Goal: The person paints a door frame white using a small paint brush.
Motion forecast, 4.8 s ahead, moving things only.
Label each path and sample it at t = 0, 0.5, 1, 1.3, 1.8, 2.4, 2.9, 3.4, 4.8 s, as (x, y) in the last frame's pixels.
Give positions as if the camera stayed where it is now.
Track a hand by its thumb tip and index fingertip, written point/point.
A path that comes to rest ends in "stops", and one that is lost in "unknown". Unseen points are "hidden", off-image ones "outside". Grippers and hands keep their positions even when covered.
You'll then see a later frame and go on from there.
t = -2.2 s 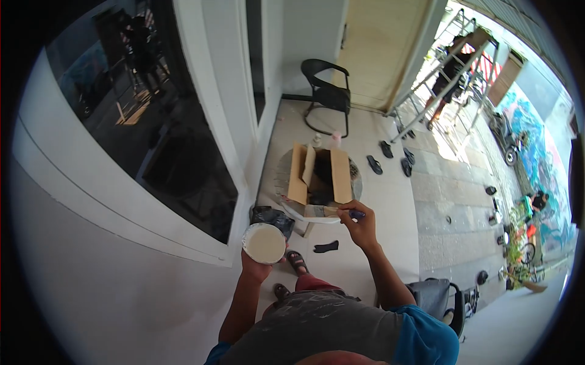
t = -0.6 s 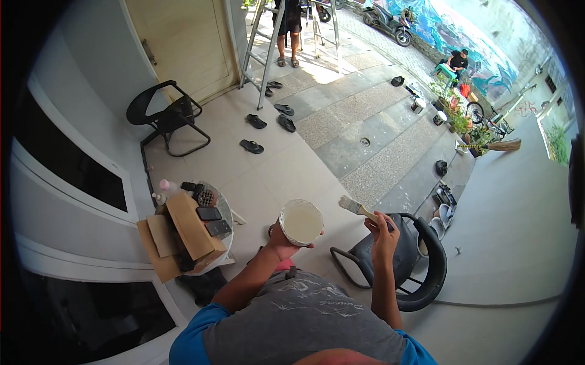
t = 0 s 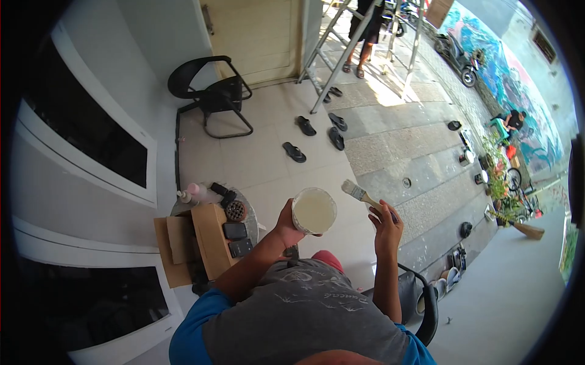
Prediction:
cup of white paint: (314, 211) (282, 155) (275, 104) (256, 90) (222, 78) (213, 71) (212, 51) (205, 49) (192, 43)
small paint brush: (368, 200) (331, 130) (305, 77) (281, 72) (236, 60) (205, 67) (202, 50) (193, 50) (181, 47)
left hand: (294, 196)/(318, 199) (261, 146)/(285, 143) (261, 98)/(282, 96) (243, 86)/(262, 84) (208, 75)/(225, 71) (197, 76)/(207, 71) (202, 54)/(210, 49) (194, 53)/(201, 48) (184, 45)/(188, 44)
right hand: (385, 206)/(379, 201) (347, 129)/(343, 130) (321, 75)/(316, 76) (296, 69)/(291, 71) (248, 60)/(245, 62) (219, 66)/(218, 66) (219, 48)/(217, 50) (209, 48)/(210, 47) (219, 61)/(221, 59)

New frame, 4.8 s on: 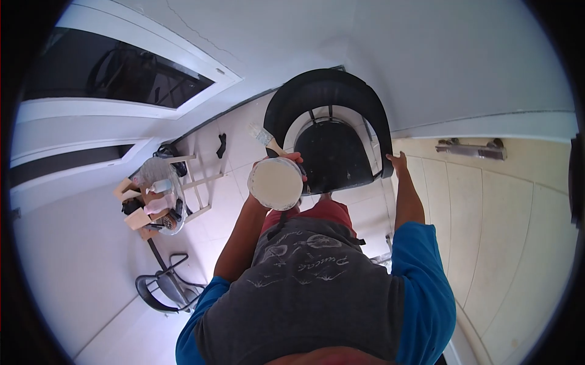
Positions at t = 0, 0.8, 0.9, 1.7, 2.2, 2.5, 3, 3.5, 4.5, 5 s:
cup of white paint: (276, 183) (272, 186) (268, 188) (294, 190) (296, 191) (282, 186) (249, 191) (252, 197) (353, 182) (354, 174)
small paint brush: (273, 145) (262, 147) (258, 150) (288, 152) (291, 153) (270, 154) (233, 159) (236, 165) (369, 153) (370, 141)
black plastic armchair: (329, 139) (301, 134) (295, 134) (300, 133) (281, 133) stops
left hand: (268, 160)/(296, 155) (259, 163)/(289, 158) (256, 164)/(285, 158) (290, 176)/(314, 164) (291, 172)/(318, 171) (265, 170)/(291, 167) (229, 170)/(247, 172) (232, 176)/(253, 180) (354, 161)/(383, 173) (356, 148)/(378, 160)
right hand: (386, 155)/(400, 151) (351, 149)/(365, 138) (345, 148)/(359, 137) (352, 155)/(361, 145) (364, 189)/(369, 185) (358, 186)/(362, 180) (324, 183)/(345, 173) (333, 174)/(355, 164) (384, 194)/(379, 183) (374, 176)/(367, 171)

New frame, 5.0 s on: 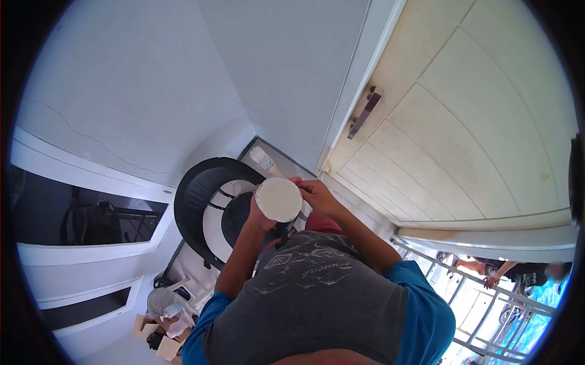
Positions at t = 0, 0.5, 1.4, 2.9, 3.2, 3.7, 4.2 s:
cup of white paint: (279, 199) (256, 207) (317, 179) (384, 193) (381, 188) (369, 185) (354, 170)
small paint brush: (273, 170) (277, 175) (396, 149) (433, 185) (413, 185) (409, 178) (389, 160)
left hand: (264, 181)/(290, 178) (241, 195)/(272, 189) (312, 168)/(336, 169) (372, 172)/(387, 174) (369, 170)/(384, 170) (355, 168)/(371, 170) (348, 153)/(361, 160)
right hand: (294, 190)/(290, 191) (288, 192)/(284, 194) (410, 174)/(406, 168) (433, 191)/(436, 181) (414, 189)/(415, 182) (410, 180)/(416, 175) (390, 161)/(397, 161)

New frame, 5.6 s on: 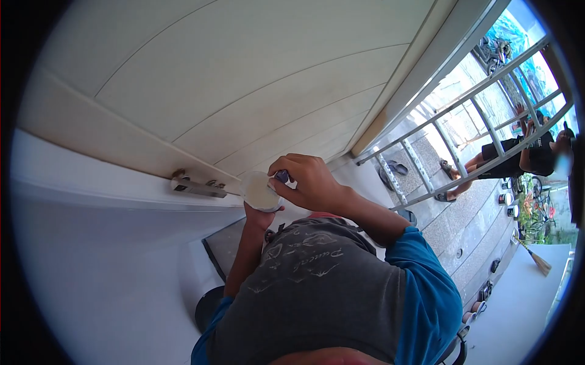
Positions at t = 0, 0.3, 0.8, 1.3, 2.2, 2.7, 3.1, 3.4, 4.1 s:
cup of white paint: (262, 192) (288, 177) (306, 161) (327, 142) (341, 127) (312, 140) (282, 161) (276, 181) (270, 191)
small paint brush: (275, 180) (319, 154) (343, 131) (366, 119) (367, 115) (325, 123) (284, 141) (280, 160) (288, 174)
left hand: (249, 185)/(265, 178) (275, 171)/(290, 165) (290, 154)/(306, 148) (309, 136)/(328, 133) (326, 118)/(345, 122) (289, 129)/(310, 131) (260, 160)/(278, 152) (255, 188)/(268, 172) (252, 208)/(260, 184)
right hand: (275, 184)/(275, 175) (320, 157)/(320, 149) (343, 136)/(343, 128) (366, 120)/(367, 112) (369, 111)/(373, 107) (328, 120)/(329, 116) (285, 135)/(282, 129) (280, 152)/(276, 147) (286, 168)/(281, 163)

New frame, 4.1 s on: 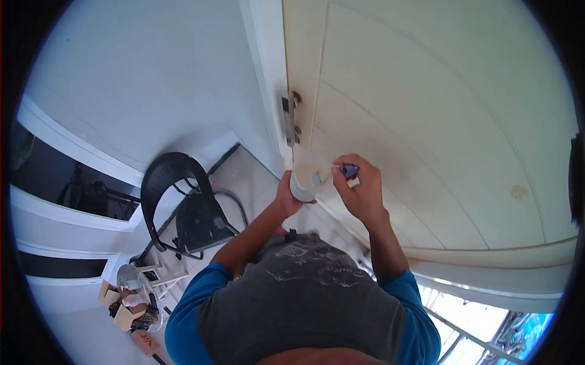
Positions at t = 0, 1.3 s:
cup of white paint: (309, 177) (287, 156)
small paint brush: (331, 175) (314, 148)
left hand: (290, 166)/(312, 167) (269, 149)/(293, 146)
right hand: (335, 172)/(337, 167) (324, 143)/(328, 137)

